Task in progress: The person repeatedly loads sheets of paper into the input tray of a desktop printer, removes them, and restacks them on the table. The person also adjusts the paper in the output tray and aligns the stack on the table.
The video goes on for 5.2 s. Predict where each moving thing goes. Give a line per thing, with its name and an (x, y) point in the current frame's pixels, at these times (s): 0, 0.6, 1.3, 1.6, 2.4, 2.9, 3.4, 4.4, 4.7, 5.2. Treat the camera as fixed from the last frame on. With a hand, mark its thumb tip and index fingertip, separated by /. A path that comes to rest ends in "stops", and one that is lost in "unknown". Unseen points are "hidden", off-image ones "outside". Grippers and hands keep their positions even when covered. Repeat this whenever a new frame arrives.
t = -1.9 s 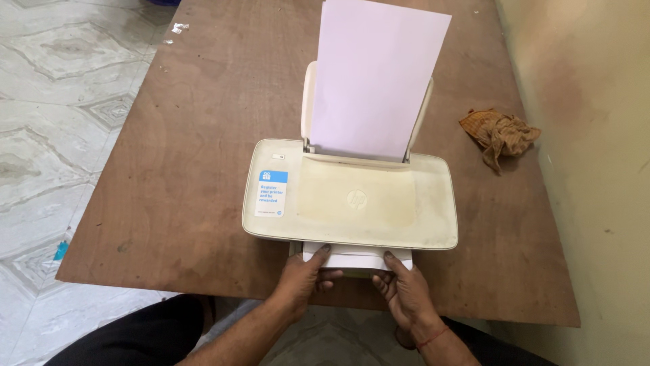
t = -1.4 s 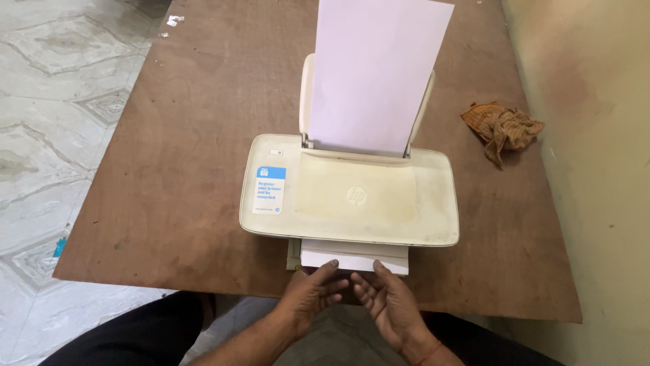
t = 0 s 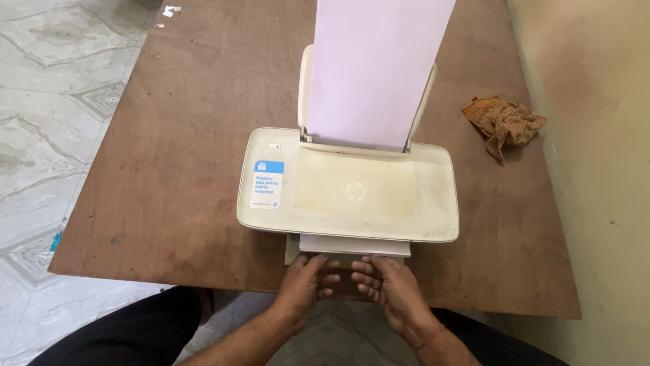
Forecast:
left hand: (322, 254)/(326, 253) (327, 244)/(333, 248) (331, 252)/(333, 254) (329, 244)/(332, 250) (323, 242)/(329, 251) (324, 242)/(328, 250) (324, 248)/(327, 255) (304, 255)/(306, 256) (296, 261)/(299, 253) (297, 260)/(301, 253)
right hand: (377, 257)/(364, 261) (388, 257)/(392, 261) (400, 257)/(406, 262) (413, 254)/(416, 253) (412, 254)/(417, 253) (403, 274)/(427, 253) (403, 275)/(422, 255) (390, 274)/(399, 274) (384, 280)/(390, 274) (377, 282)/(385, 276)

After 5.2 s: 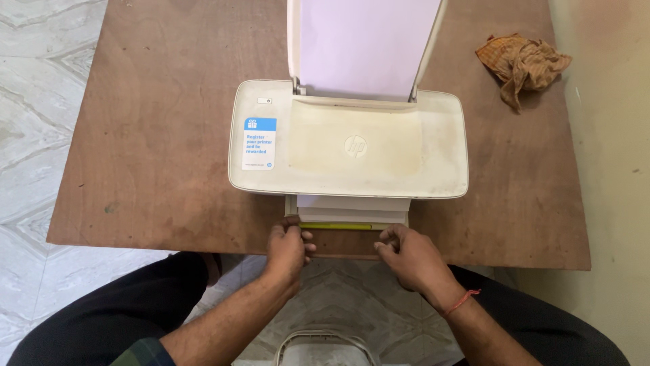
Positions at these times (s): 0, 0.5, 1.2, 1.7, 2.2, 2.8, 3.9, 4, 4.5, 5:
right hand: (378, 246)/(386, 240) (377, 248)/(383, 242) (375, 248)/(382, 240) (384, 232)/(391, 225) (377, 228)/(382, 217) (382, 227)/(384, 215) (403, 231)/(411, 222) (403, 232)/(411, 219) (402, 234)/(408, 221) (403, 228)/(412, 219)

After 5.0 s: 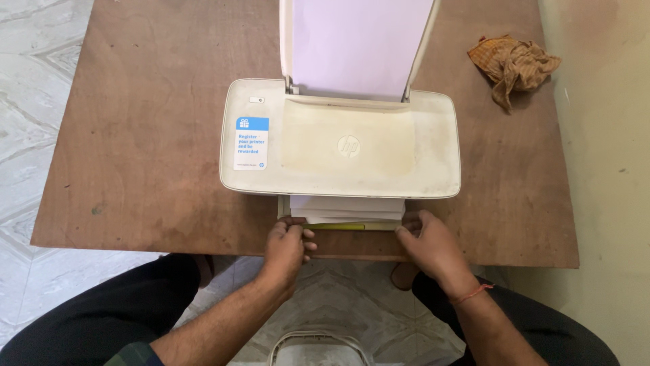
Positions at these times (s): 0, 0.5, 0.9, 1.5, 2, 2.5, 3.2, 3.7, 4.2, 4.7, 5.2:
white paper sheet: hidden hidden (350, 220) (344, 230) (350, 229) (353, 238) (368, 216) (395, 226) (316, 163) (292, 160) (274, 165)
left hand: (297, 230)/(304, 221) (307, 223)/(312, 220) (317, 221)/(311, 217) (314, 236)/(307, 225) (311, 217)/(315, 219) (307, 214)/(315, 220) (309, 211)/(321, 215) (327, 224)/(343, 228) (227, 153)/(251, 154) (242, 185)/(243, 174) (220, 200)/(216, 194)
right hand: (400, 229)/(408, 219) (403, 216)/(399, 219) (391, 223)/(387, 223) (378, 226)/(373, 235) (369, 238)/(363, 247) (383, 243)/(365, 241) (419, 221)/(394, 213) (472, 248)/(427, 170) (390, 212)/(371, 189) (342, 217)/(332, 226) (327, 225)/(326, 238)

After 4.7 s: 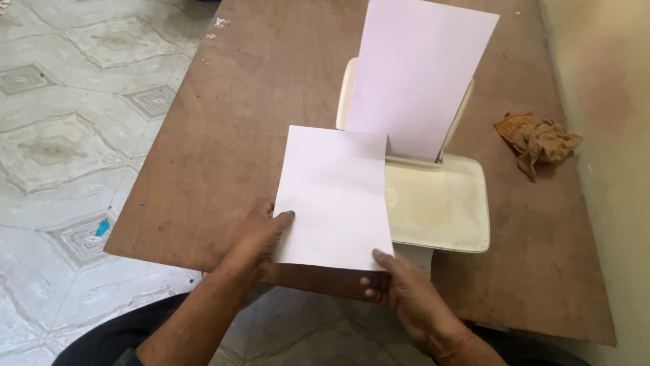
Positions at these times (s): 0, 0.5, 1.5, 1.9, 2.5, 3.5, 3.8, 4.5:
white paper sheet: (334, 198) (317, 201) (262, 180) (239, 180) (243, 171) (234, 165) stops
left hand: (292, 214)/(292, 205) (271, 225)/(264, 220) (189, 214)/(184, 207) (168, 218)/(167, 205) (213, 223)/(210, 217) (344, 285)/(348, 291) (347, 270)/(348, 277) (348, 265)/(349, 273)
right hand: (379, 252)/(367, 261) (361, 260)/(358, 272) (288, 248)/(284, 258) (259, 234)/(253, 242) (270, 220)/(264, 227) (375, 296)/(382, 296) (375, 284)/(385, 283) (377, 281)/(389, 282)

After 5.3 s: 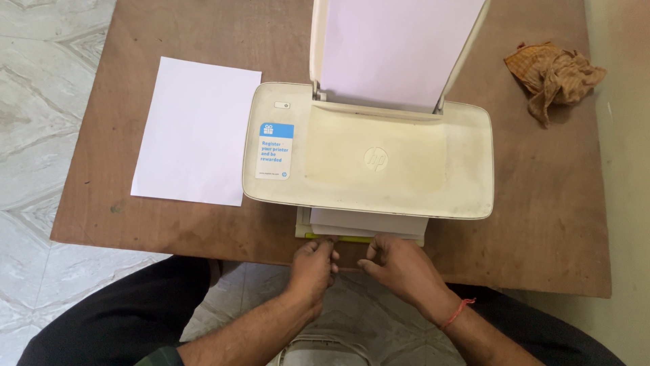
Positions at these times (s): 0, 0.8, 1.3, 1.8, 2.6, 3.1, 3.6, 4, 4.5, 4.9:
white paper sheet: hidden hidden hidden hidden (354, 230) (356, 228) (351, 233) (352, 240) (352, 245) (352, 250)
left hand: (330, 245)/(336, 243) (331, 238)/(335, 242) (333, 231)/(338, 235) (336, 229)/(339, 237) (335, 229)/(340, 234) (337, 231)/(343, 229) (338, 233)/(345, 234) (331, 231)/(337, 231) stops
right hand: (363, 265)/(376, 263) (362, 262)/(373, 260) (362, 262)/(373, 260) (367, 251)/(375, 244) (371, 232)/(374, 230) (373, 227)/(377, 228) (370, 239)/(371, 240) (369, 247)/(373, 248) (373, 255)/(376, 253) (374, 265)/(377, 264)

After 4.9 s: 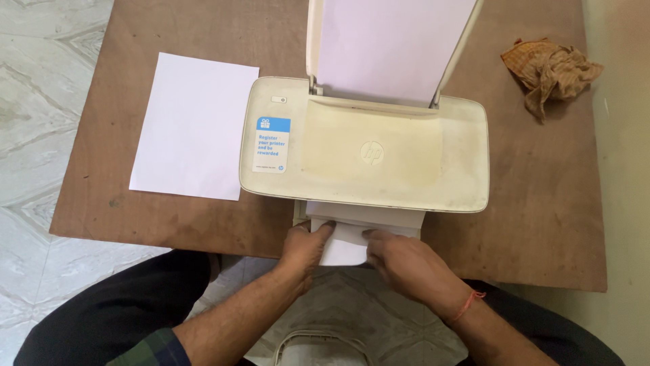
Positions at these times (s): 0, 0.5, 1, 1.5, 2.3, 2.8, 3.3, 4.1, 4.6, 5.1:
white paper sheet: (350, 245) (351, 256) (357, 264) (381, 301) (304, 190) (308, 171) (215, 123) (204, 134) stops
left hand: (333, 225)/(331, 227) (329, 225)/(330, 226) (333, 232)/(333, 231) (362, 270)/(362, 271) (249, 153)/(254, 155) (261, 186)/(261, 178) (154, 155)/(146, 143) (149, 156)/(149, 159) (151, 156)/(147, 155) (150, 158)/(142, 154)
right hand: (371, 259)/(375, 258) (374, 286)/(380, 288) (377, 310)/(388, 310) (405, 338)/(386, 339) (358, 248)/(361, 266) (350, 224)/(345, 240) (324, 247)/(324, 253) (323, 255)/(323, 259) (322, 259)/(325, 265) (322, 260)/(325, 267)

